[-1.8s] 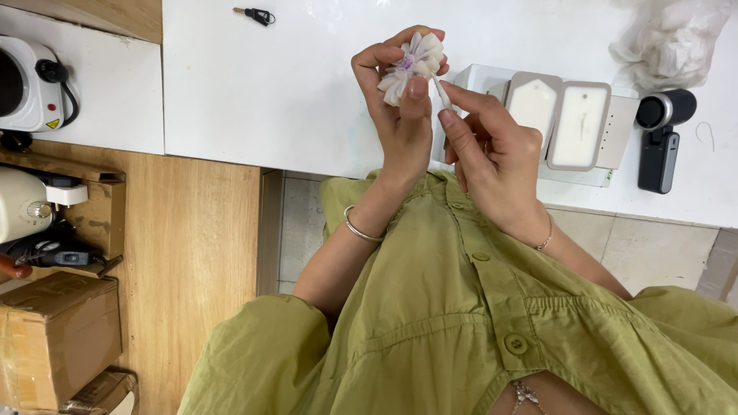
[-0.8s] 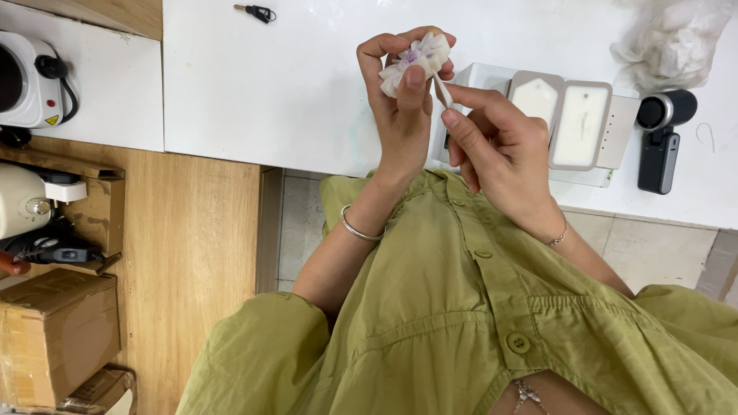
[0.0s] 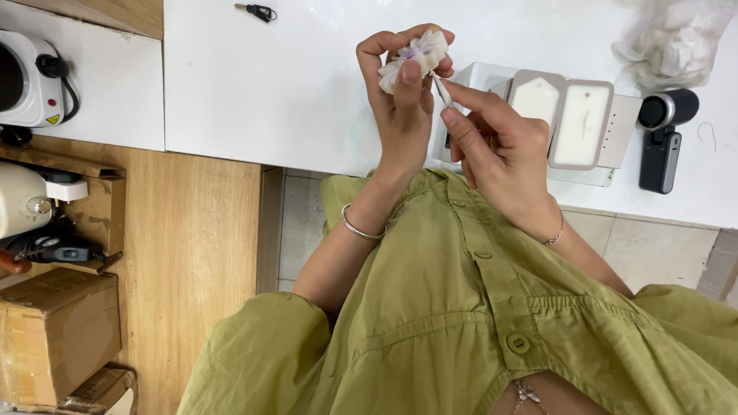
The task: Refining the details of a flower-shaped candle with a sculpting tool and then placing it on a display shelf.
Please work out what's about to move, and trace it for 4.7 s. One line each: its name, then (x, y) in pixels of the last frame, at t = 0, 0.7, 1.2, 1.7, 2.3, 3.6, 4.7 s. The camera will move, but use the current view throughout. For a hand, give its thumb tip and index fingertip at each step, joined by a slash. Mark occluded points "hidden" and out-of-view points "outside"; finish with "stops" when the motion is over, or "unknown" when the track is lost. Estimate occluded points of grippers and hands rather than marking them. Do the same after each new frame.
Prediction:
white and purple flower candle: (413, 60) (415, 59) (418, 59) (418, 57) (410, 55) (419, 47) (408, 94)
yellow-handled sculpting tool: (461, 127) (460, 132) (464, 125) (465, 125) (464, 123) (474, 142) (455, 145)
left hand: (409, 65)/(403, 46) (412, 64)/(404, 47) (401, 58)/(415, 36) (406, 53)/(414, 36) (403, 56)/(406, 37) (421, 56)/(411, 32) (422, 111)/(408, 73)
right hand: (449, 113)/(443, 87) (445, 117)/(439, 89) (452, 109)/(445, 86) (451, 108)/(444, 82) (452, 110)/(443, 86) (456, 119)/(442, 99) (437, 126)/(433, 109)

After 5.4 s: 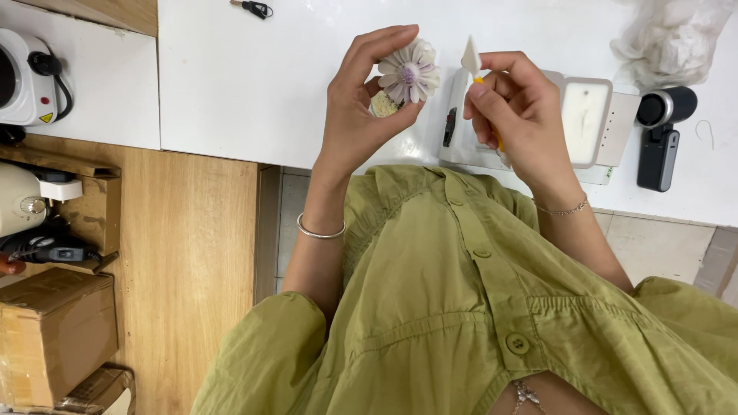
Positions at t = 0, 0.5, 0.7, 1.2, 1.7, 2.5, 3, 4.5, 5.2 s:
white and purple flower candle: (409, 71) (433, 80) (441, 70) (425, 55) (415, 48) (423, 56) (427, 55) (400, 53) (395, 50)
yellow-handled sculpting tool: (490, 111) (488, 96) (498, 92) (487, 107) (494, 105) (493, 109) (491, 110) (458, 120) (456, 120)
left hand: (420, 100)/(412, 40) (436, 107)/(426, 36) (459, 128)/(421, 26) (450, 72)/(420, 17) (436, 71)/(409, 19) (441, 82)/(417, 28) (444, 82)/(421, 30) (414, 66)/(401, 24) (409, 65)/(375, 16)
right hand: (478, 85)/(470, 68) (454, 87)/(454, 75) (463, 79)/(464, 75) (466, 81)/(454, 80) (467, 84)/(459, 53) (465, 88)/(460, 57) (469, 83)/(466, 57) (444, 98)/(432, 68) (441, 99)/(430, 64)

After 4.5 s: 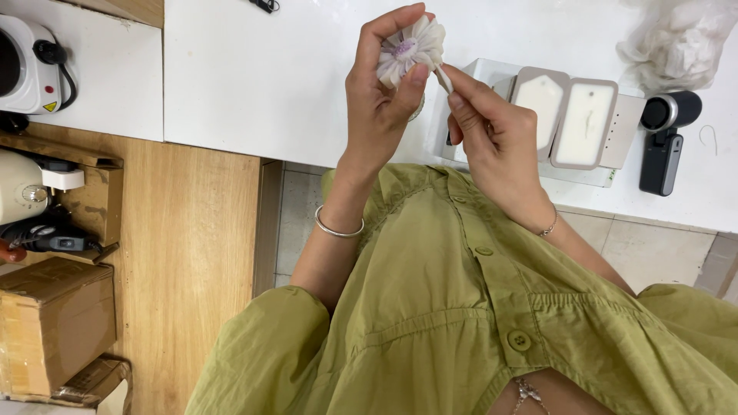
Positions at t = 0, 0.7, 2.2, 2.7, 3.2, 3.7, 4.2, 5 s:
white and purple flower candle: (411, 51) (405, 48) (416, 50) (416, 51) (408, 49) (420, 53) (424, 57) (413, 61)
left hand: (424, 64)/(412, 22) (419, 64)/(387, 14) (412, 64)/(401, 23) (415, 63)/(401, 21) (418, 64)/(399, 23) (447, 76)/(423, 17) (451, 84)/(430, 20) (446, 84)/(422, 20)
right hand: (453, 97)/(442, 67) (450, 98)/(440, 63) (445, 100)/(435, 61) (448, 99)/(441, 59) (453, 93)/(445, 51) (454, 95)/(453, 55) (458, 94)/(460, 62) (454, 107)/(448, 68)

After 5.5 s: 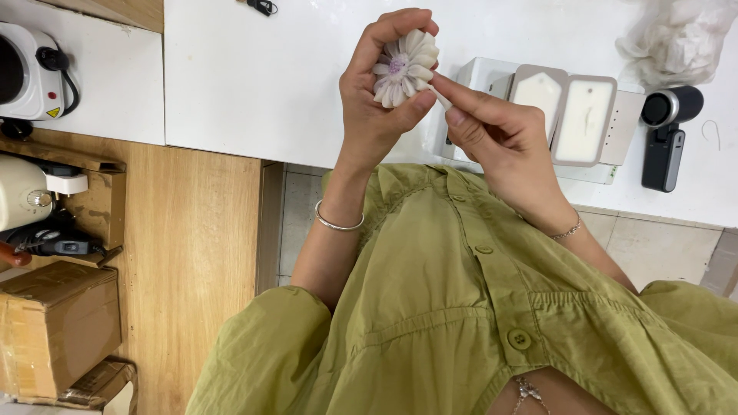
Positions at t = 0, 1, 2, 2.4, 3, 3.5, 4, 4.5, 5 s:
white and purple flower candle: (405, 68) (426, 49) (403, 41) (423, 40) (428, 47) stops
yellow-handled sculpting tool: (476, 138) (490, 125) (485, 116) (488, 113) (492, 116) (488, 117) (488, 116) (489, 117) (480, 122)
left hand: (439, 91)/(421, 30) (451, 96)/(427, 23) (427, 81)/(393, 10) (450, 88)/(421, 14) (455, 83)/(432, 15) (447, 79)/(418, 14) (445, 79)/(422, 17) (445, 80)/(428, 16) (444, 81)/(430, 16)
right hand: (451, 115)/(439, 79) (472, 103)/(458, 76) (466, 92)/(451, 59) (469, 93)/(460, 60) (472, 94)/(467, 61) (469, 96)/(463, 60) (468, 96)/(461, 59) (468, 98)/(461, 62) (462, 101)/(452, 66)

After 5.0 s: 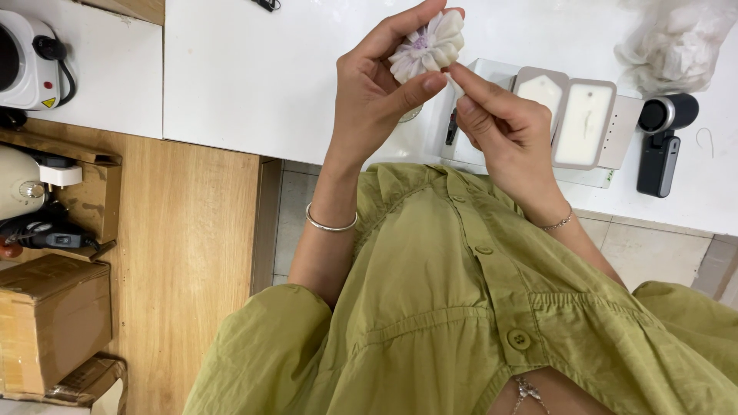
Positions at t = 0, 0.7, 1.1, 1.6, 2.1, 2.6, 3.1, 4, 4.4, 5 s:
white and purple flower candle: (427, 47) (410, 41) (421, 44) (432, 46) (436, 41) (436, 43) (425, 42) (417, 40) (439, 39) (441, 52)
yellow-handled sculpting tool: (481, 122) (482, 117) (482, 122) (481, 121) (475, 119) (480, 117) (483, 116) (477, 117) (471, 114) (476, 106)
left hand: (447, 80)/(435, 15) (432, 87)/(399, 14) (449, 94)/(419, 14) (457, 91)/(425, 15) (440, 88)/(429, 15) (445, 82)/(432, 17) (451, 89)/(416, 16) (442, 84)/(408, 13) (420, 58)/(440, 18) (402, 39)/(460, 37)
right hand: (464, 100)/(455, 65) (462, 96)/(451, 61) (462, 103)/(451, 75) (462, 99)/(459, 68) (465, 98)/(457, 59) (465, 94)/(457, 61) (465, 95)/(455, 62) (459, 95)/(447, 62) (455, 92)/(443, 59) (461, 78)/(460, 91)

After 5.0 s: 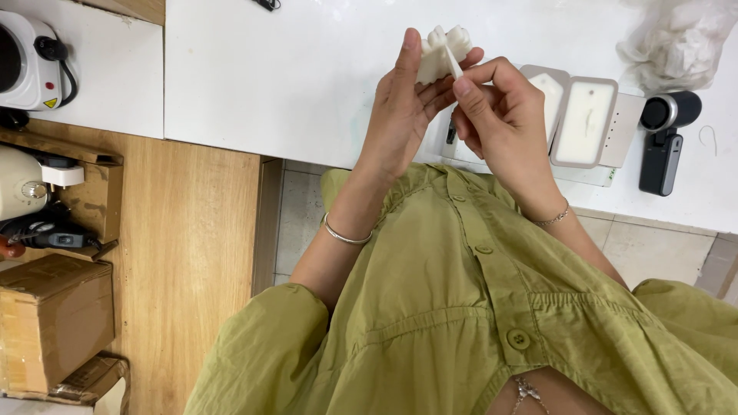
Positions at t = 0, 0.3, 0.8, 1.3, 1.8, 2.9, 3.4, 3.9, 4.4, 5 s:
white and purple flower candle: (442, 54) (418, 45) (424, 38) (424, 34) (424, 42) (408, 48) (395, 63) (398, 66) (398, 71) (394, 74)
yellow-handled sculpting tool: (476, 107) (480, 116) (484, 120) (489, 119) (491, 82) (515, 48) (517, 49) (522, 60) (520, 61) (518, 67)
left hand: (402, 41)/(460, 39) (386, 41)/(434, 17) (436, 76)/(415, 11) (453, 80)/(409, 8) (453, 85)/(404, 14) (423, 90)/(399, 21) (411, 101)/(398, 35) (413, 103)/(403, 38) (410, 109)/(404, 46) (406, 111)/(401, 50)
right hand: (461, 80)/(460, 93) (469, 83)/(456, 93) (469, 93)/(454, 68) (485, 81)/(465, 62) (499, 42)/(467, 33) (485, 51)/(457, 34) (475, 52)/(447, 43) (470, 58)/(451, 48) (471, 57)/(450, 49) (469, 63)/(448, 55)

